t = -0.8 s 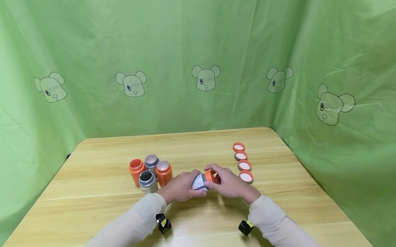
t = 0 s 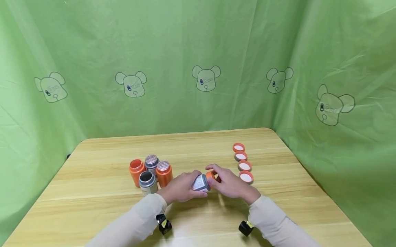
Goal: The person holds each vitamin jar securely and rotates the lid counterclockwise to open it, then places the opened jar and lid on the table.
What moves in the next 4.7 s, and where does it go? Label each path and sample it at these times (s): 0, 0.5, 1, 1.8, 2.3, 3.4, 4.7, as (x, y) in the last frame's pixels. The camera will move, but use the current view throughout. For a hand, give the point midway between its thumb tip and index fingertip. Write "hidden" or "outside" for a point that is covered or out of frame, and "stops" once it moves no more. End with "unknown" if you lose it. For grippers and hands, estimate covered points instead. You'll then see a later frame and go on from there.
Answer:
gray vitamin jar with white label: (199, 183) (199, 182) (199, 182) (196, 182) (190, 185) (187, 182) (188, 181)
orange jar lid: (211, 177) (212, 178) (212, 179) (226, 178) (245, 190) (246, 186) (241, 182)
left hand: (214, 185) (214, 185) (214, 185) (209, 184) (203, 182) (198, 176) (199, 174)
right hand: (214, 174) (215, 177) (216, 178) (230, 179) (254, 193) (255, 190) (252, 186)

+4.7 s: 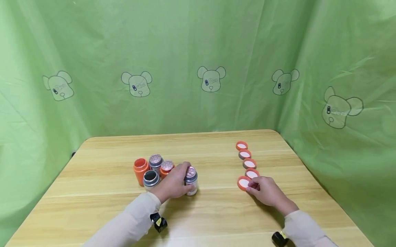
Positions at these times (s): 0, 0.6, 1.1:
orange jar lid: (244, 183) (254, 186) (260, 187)
right hand: (256, 188) (266, 191) (271, 193)

